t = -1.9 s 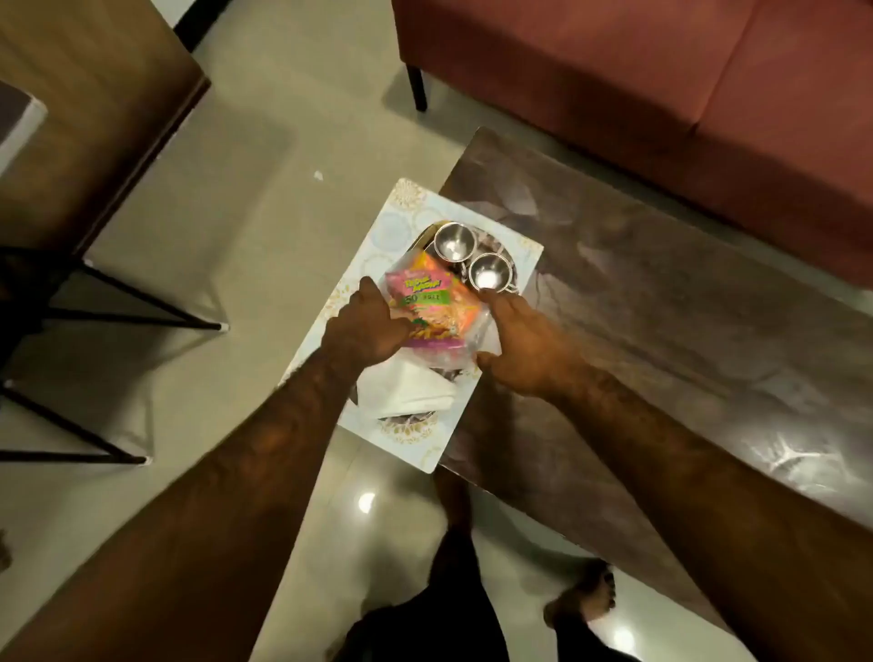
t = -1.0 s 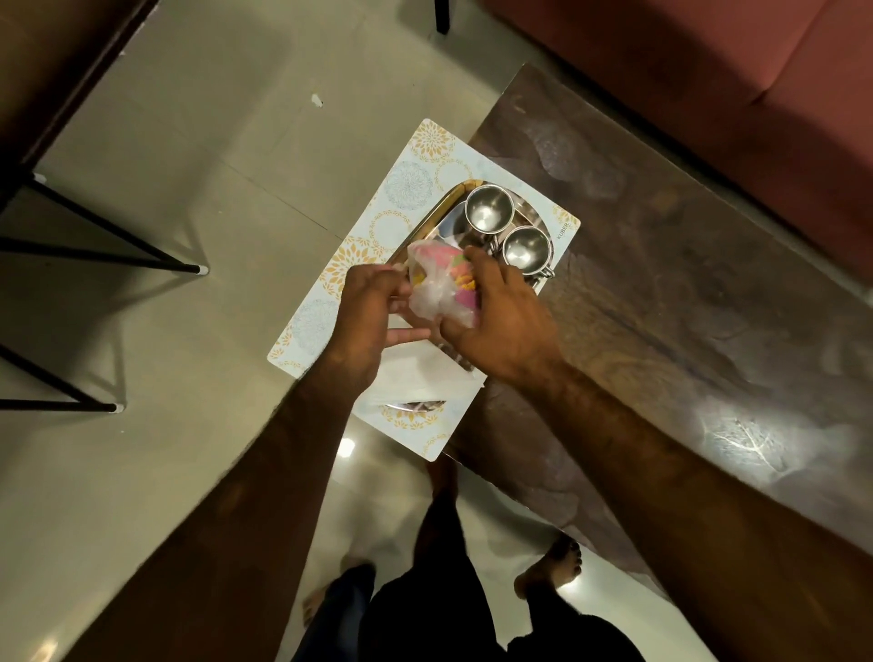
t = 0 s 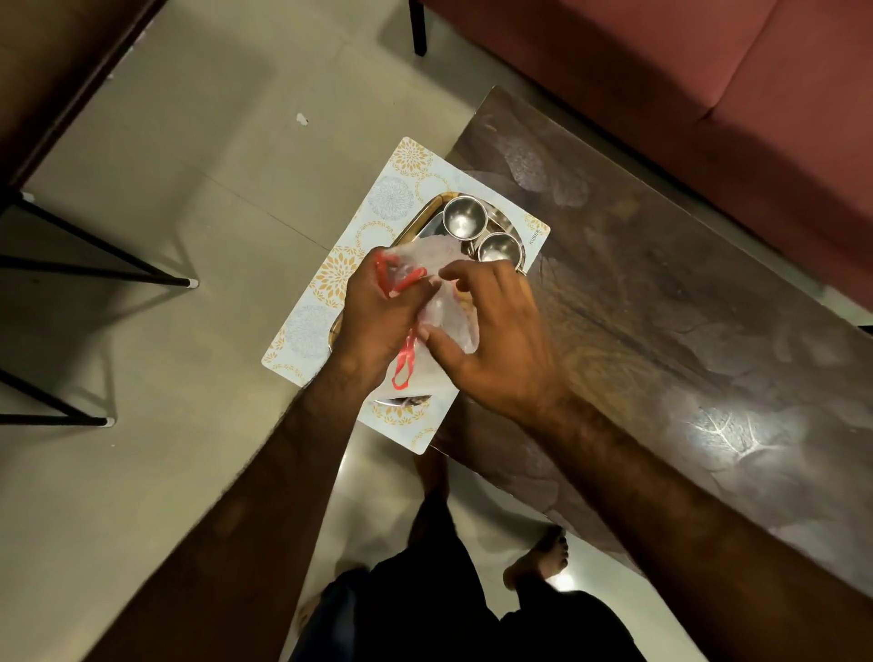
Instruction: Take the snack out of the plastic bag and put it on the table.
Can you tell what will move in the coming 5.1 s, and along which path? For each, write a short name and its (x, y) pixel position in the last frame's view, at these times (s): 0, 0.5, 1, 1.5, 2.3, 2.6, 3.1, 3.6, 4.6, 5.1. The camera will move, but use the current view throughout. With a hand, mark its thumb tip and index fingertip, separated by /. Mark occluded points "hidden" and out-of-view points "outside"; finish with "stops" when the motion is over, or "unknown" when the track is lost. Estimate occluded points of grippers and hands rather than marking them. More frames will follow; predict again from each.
clear plastic bag with red drawstring: (434, 293) (431, 321) (471, 290) (479, 287) (493, 268) (500, 274) (482, 275) (452, 304) (441, 287) (461, 271)
pink Tedhe Medhe snack packet: (446, 284) (448, 300) (455, 303) (467, 282) (445, 275) (441, 274) (434, 261) (448, 265) (609, 290) (569, 344)
orange Kurkure snack packet: hidden hidden (440, 356) (434, 304) (441, 335) hidden hidden hidden (454, 305) (465, 297)
left hand: (436, 274)/(422, 253) (403, 255)/(414, 259) (388, 284)/(410, 271) (424, 356)/(399, 219) (434, 347)/(414, 221) (431, 345)/(413, 225) (428, 337)/(401, 222) (402, 225)/(455, 256) (417, 298)/(394, 244) (416, 297)/(405, 227)
right hand: (424, 330)/(450, 275) (499, 316)/(497, 292) (550, 304)/(522, 255) (528, 290)/(557, 241) (459, 346)/(444, 283) (436, 328)/(467, 255) (434, 308)/(456, 264) (420, 290)/(457, 267) (627, 305)/(614, 262) (565, 344)/(568, 331)

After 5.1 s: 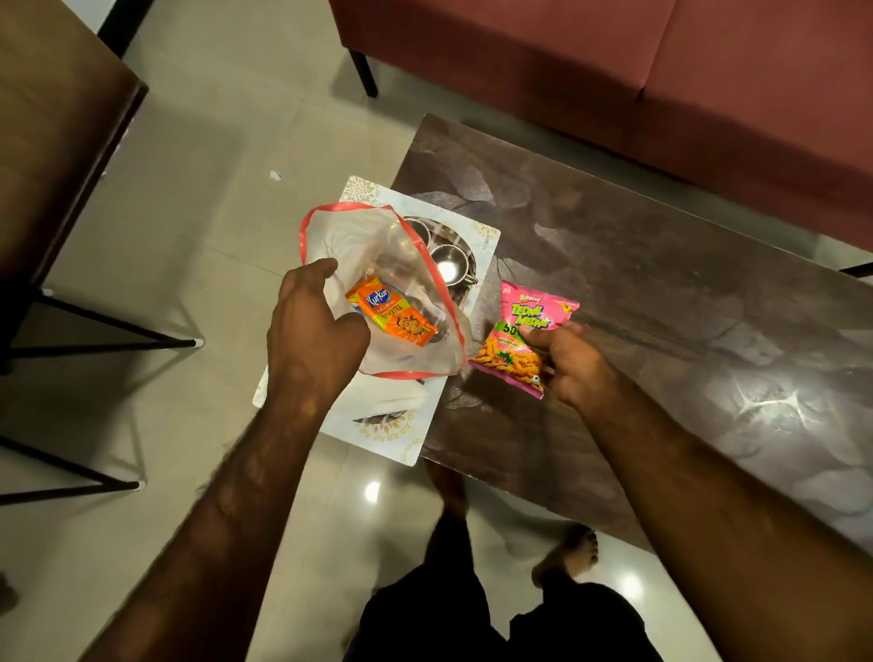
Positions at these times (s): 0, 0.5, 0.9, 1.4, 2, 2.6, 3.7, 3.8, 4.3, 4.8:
clear plastic bag with red drawstring: (385, 289) (385, 293) (396, 300) (410, 323) (407, 373) (424, 361) (396, 322) (392, 318) (392, 315) (403, 321)
pink Tedhe Medhe snack packet: (524, 337) (501, 334) stops
orange Kurkure snack packet: (393, 311) (400, 308) (398, 312) (381, 323) (397, 348) (385, 331) (575, 375) (569, 387) (495, 395) (484, 413)
left hand: (346, 319)/(328, 261) (338, 334)/(332, 267) (362, 344)/(347, 273) (353, 358)/(358, 281) (332, 388)/(352, 318) (346, 373)/(354, 292) (351, 371)/(321, 298) (350, 371)/(322, 301) (352, 367)/(321, 299) (359, 360)/(332, 298)
right hand: (516, 338)/(522, 325) (491, 342)/(503, 326) (527, 323)/(524, 296) (377, 305)/(375, 302) (373, 356)/(392, 336) (374, 337)/(400, 320) (570, 393)/(560, 373) (565, 402)/(558, 386) (496, 411)/(495, 392) (496, 411)/(516, 370)

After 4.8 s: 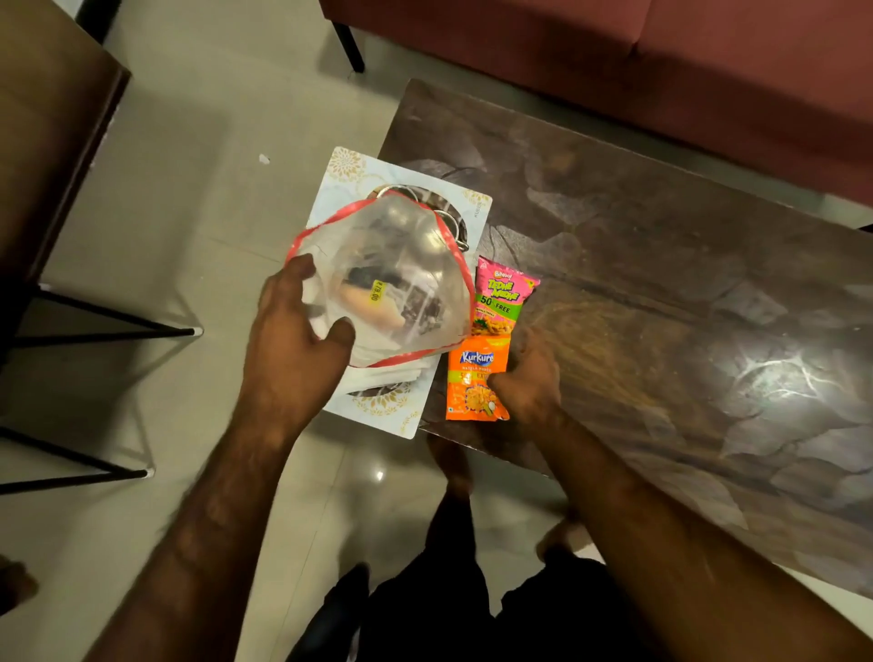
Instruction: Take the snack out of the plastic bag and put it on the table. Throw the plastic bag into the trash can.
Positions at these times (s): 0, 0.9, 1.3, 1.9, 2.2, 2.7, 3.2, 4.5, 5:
clear plastic bag with red drawstring: (387, 280) (385, 281) (502, 298) (589, 324) (637, 333) (802, 356) outside outside outside
left hand: (343, 321)/(312, 257) (338, 281)/(342, 236) (485, 293)/(519, 279) (593, 323)/(573, 247) (640, 279)/(606, 270) (791, 435)/outside outside outside outside
right hand: (491, 377)/(510, 336) (430, 340)/(489, 242) (469, 303)/(488, 256) (602, 311)/(615, 264) (660, 277)/(649, 234) (834, 327)/(856, 306) outside outside outside

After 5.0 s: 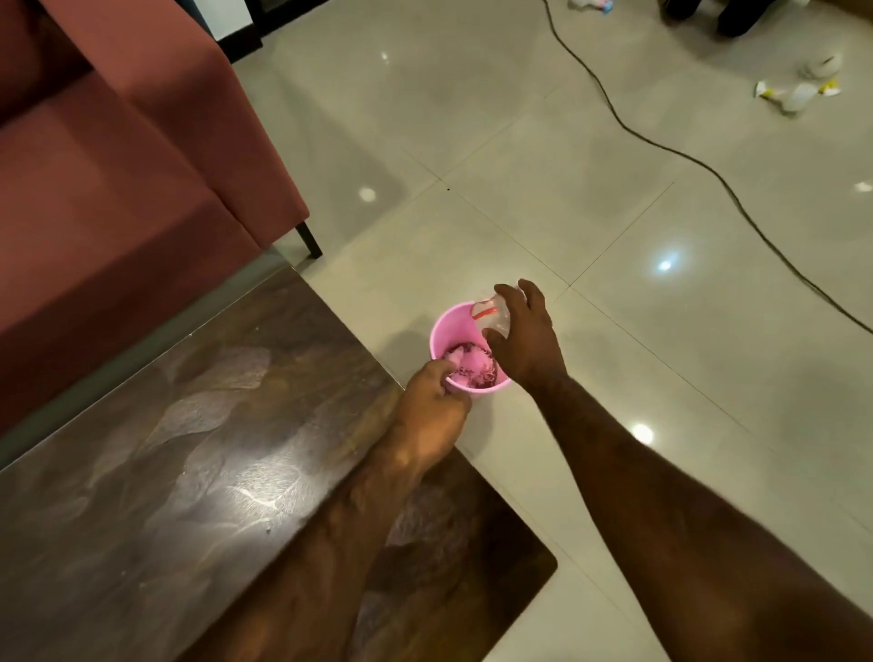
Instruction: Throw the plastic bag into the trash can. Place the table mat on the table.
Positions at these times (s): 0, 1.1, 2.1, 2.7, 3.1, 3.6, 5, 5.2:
left hand: (463, 393)/(459, 358) (146, 607)/(113, 490) outside outside outside outside outside outside
right hand: (494, 337)/(502, 293) (275, 509)/(280, 394) outside outside outside outside outside outside

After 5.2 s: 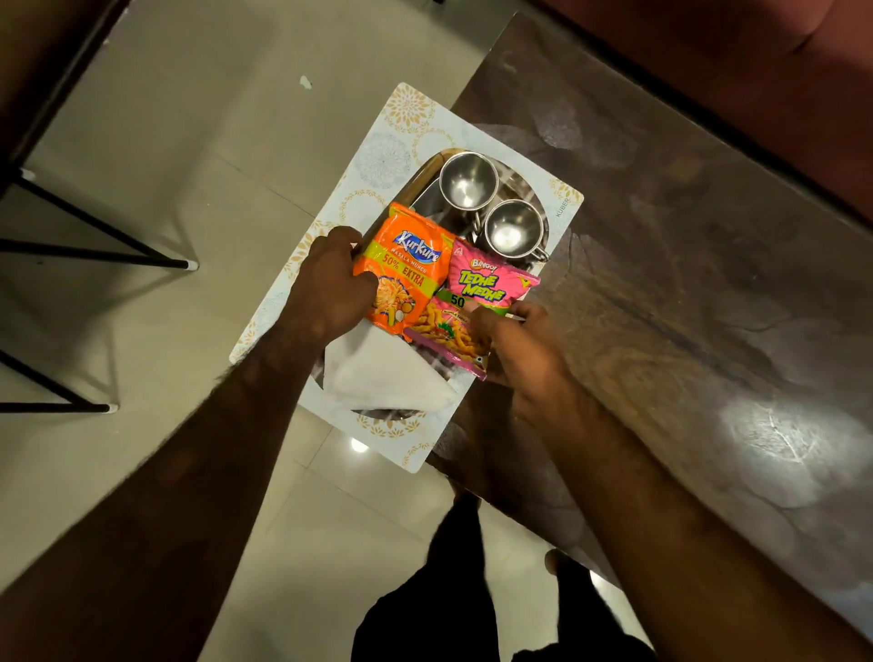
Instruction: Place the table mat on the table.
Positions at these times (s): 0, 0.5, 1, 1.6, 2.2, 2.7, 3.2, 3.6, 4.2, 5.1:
pink Tedhe Medhe snack packet: (472, 307) (465, 308) (465, 308) (490, 330) (510, 332) stops
orange Kurkure snack packet: (402, 269) (396, 263) (396, 263) (419, 283) (444, 282) (456, 295) stops
white floral table mat: (406, 278) (412, 283) (413, 281) (372, 246) (291, 156) (286, 149) (479, 311) (564, 287) (745, 309) (829, 421)
printed serving tray: (431, 284) (431, 284) (424, 284) (454, 317) (478, 320) (475, 297) stops
folded white tissues: (378, 373) (378, 373) (378, 373) (409, 392) (432, 397) stops
small steel cup: (468, 182) (468, 182) (468, 182) (501, 209) (530, 217) hidden hidden hidden hidden hidden
small steel cup: (513, 228) (513, 228) (513, 228) (547, 257) (575, 265) stops
left hand: (375, 276)/(361, 241) (318, 251)/(312, 226) (318, 265)/(293, 250) (265, 218)/(270, 193) (124, 44)/outside outside (348, 175)/(381, 146) (382, 56)/outside (584, 241)/(599, 215) (837, 367)/(820, 346)
right hand: (467, 304)/(492, 305) (487, 335)/(490, 321) (470, 339)/(469, 323) (498, 350)/(490, 340) (527, 372)/(520, 355) (675, 243)/(722, 192) (805, 263)/(776, 255) outside outside outside

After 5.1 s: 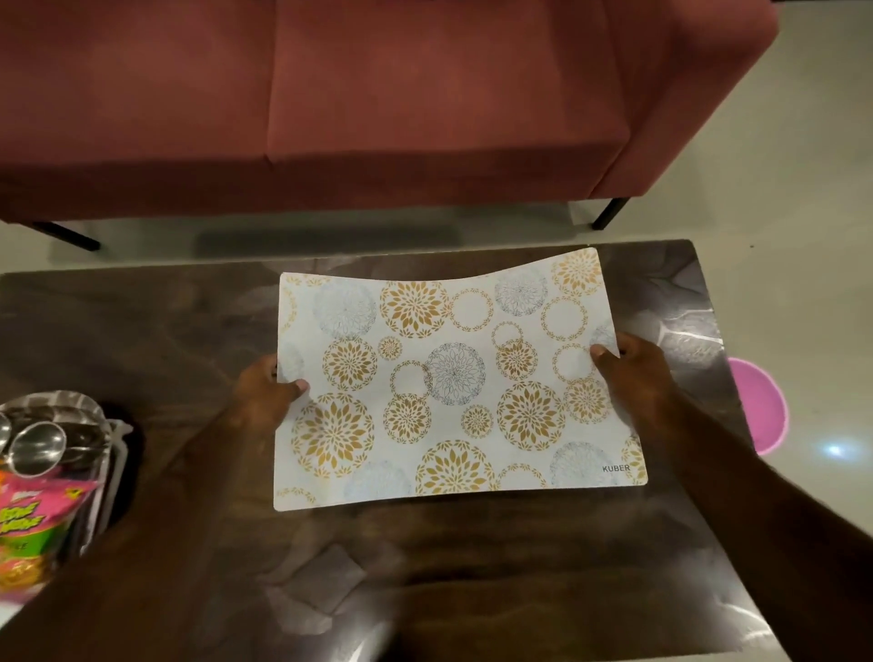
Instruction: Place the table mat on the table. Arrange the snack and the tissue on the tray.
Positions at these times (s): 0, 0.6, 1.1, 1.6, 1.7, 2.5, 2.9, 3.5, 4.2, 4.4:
pink Tedhe Medhe snack packet: (30, 530) (30, 530) (30, 530) (30, 530) (30, 530) (30, 530) (30, 530) (30, 530) (71, 524) (93, 523)
white floral table mat: (456, 379) (474, 371) (477, 370) (487, 354) stops
printed serving tray: (48, 485) (48, 485) (48, 485) (48, 485) (48, 485) (48, 485) (48, 485) (64, 531) (92, 518) (110, 520)
white perforated plastic basket: (115, 471) (115, 471) (115, 471) (115, 471) (115, 471) hidden hidden hidden outside outside
folded white tissues: (37, 638) (37, 638) (37, 638) (37, 638) (37, 638) (37, 638) (37, 638) (37, 638) (67, 631) (91, 625)
small steel cup: hidden hidden hidden hidden hidden outside outside outside (19, 419) (40, 419)
small steel cup: (37, 448) (37, 448) (37, 448) (37, 448) (37, 448) (37, 448) (37, 448) (37, 448) (72, 434) (94, 433)
left hand: (306, 380)/(303, 367) (356, 368)/(323, 335) (420, 417)/(404, 342) (416, 408)/(395, 335) (401, 408)/(380, 338) outside outside outside outside outside
right hand: (595, 344)/(586, 344) (589, 343)/(614, 322) (507, 398)/(534, 334) (502, 392)/(529, 331) (487, 393)/(512, 334) (151, 526)/(165, 465) (98, 552)/(109, 532) (108, 535)/(86, 528) (142, 526)/(119, 521) (162, 526)/(142, 519)

